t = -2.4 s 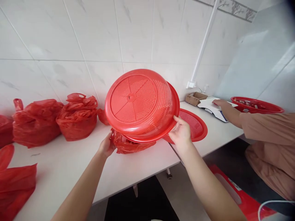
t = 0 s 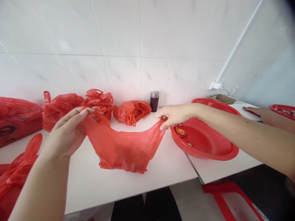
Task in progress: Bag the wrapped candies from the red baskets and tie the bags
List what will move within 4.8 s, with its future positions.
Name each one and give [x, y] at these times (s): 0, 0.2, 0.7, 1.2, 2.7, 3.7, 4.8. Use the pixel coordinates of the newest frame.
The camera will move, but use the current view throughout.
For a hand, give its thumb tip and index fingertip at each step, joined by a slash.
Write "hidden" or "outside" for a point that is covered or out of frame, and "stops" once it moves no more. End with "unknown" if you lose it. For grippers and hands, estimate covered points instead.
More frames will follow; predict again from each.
red plastic bag: [124, 149] [123, 140] [136, 127] [131, 127] [135, 142] [136, 136] [133, 136]
left hand: [87, 111]/[92, 111] [87, 113]/[92, 105] [141, 122]/[140, 124] [132, 123]/[133, 131] [123, 137]/[125, 140] [127, 133]/[126, 135] [113, 146]/[112, 157]
right hand: [161, 127]/[166, 122] [162, 115]/[156, 112] [129, 113]/[120, 112] [135, 124]/[134, 122] [140, 131]/[138, 131] [143, 127]/[141, 128] [145, 114]/[143, 115]

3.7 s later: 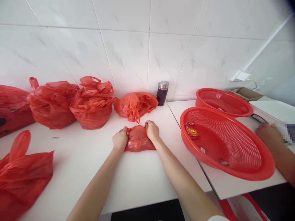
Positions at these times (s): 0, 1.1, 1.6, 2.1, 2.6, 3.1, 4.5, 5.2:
red plastic bag: [139, 139] [135, 149] [118, 153] [17, 203] [17, 192] hidden [32, 179] [32, 179]
red plastic bag: hidden hidden hidden hidden hidden hidden [158, 135] [144, 133]
left hand: [129, 131]/[127, 132] [111, 153]/[109, 165] [125, 133]/[119, 138] [25, 175]/[17, 169] [36, 189]/[31, 168] unknown
right hand: [147, 124]/[145, 124] [151, 109]/[148, 111] [141, 116]/[142, 112] [123, 148]/[123, 148] [125, 152]/[124, 153] [133, 132]/[132, 132] [175, 126]/[172, 124] [164, 137]/[159, 132]

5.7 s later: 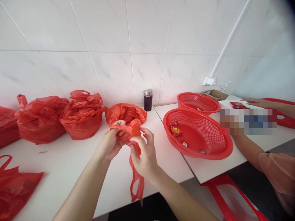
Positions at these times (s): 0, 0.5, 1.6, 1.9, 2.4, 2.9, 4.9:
red plastic bag: [132, 144] [127, 145] [146, 160] [149, 160] [153, 173] [159, 167] hidden
red candy packet with a gold emblem: [175, 130] [175, 130] [175, 128] [172, 128] [178, 121] [150, 161] [155, 159]
handful of small wrapped candies: [185, 144] [185, 144] [185, 144] [185, 144] [185, 144] [185, 144] [175, 133]
left hand: [124, 127]/[122, 127] [107, 161]/[102, 148] [127, 161]/[126, 148] [129, 165]/[127, 154] [133, 167]/[129, 156] [143, 160]/[137, 149] unknown
right hand: [137, 145]/[134, 138] [156, 140]/[146, 131] [175, 135]/[170, 120] [171, 133]/[169, 125] [170, 123]/[171, 121] [152, 161]/[147, 148] [172, 139]/[170, 134]

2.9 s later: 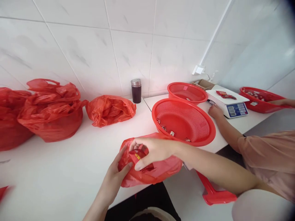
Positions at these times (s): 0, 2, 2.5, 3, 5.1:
red plastic bag: [150, 163] hidden hidden [139, 163] [106, 146]
red candy packet with a gold emblem: [140, 158] [145, 154] [145, 154] [145, 154] hidden
handful of small wrapped candies: [172, 133] [165, 126] [166, 127] [156, 125] hidden
right hand: [140, 160]/[135, 146] [162, 131]/[161, 127] [166, 134]/[161, 129] [152, 133]/[149, 124] [139, 103]/[131, 95]

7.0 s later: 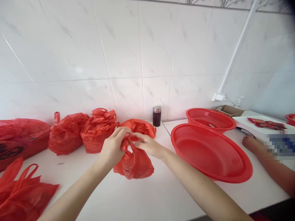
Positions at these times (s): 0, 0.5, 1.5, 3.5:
red plastic bag: [134, 161] [135, 166] [138, 157] [35, 217]
left hand: [124, 141]/[132, 135] [111, 165]/[117, 169] [126, 152]/[128, 150] [50, 184]/[35, 190]
right hand: [132, 140]/[128, 136] [152, 139]/[153, 145] [146, 148]/[147, 146] [142, 157]/[143, 156]

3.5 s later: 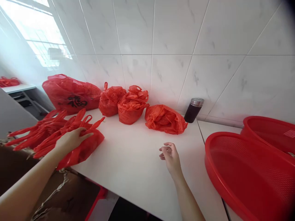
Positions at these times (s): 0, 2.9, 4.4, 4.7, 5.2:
red plastic basket with a pink sticker: [272, 134] hidden [224, 175] stops
red plastic bag: hidden hidden [129, 139] [139, 158] [143, 174]
left hand: [94, 132]/[87, 131] [163, 112]/[163, 112] [115, 136]/[117, 138] [135, 168]/[141, 162] [144, 162]/[143, 163]

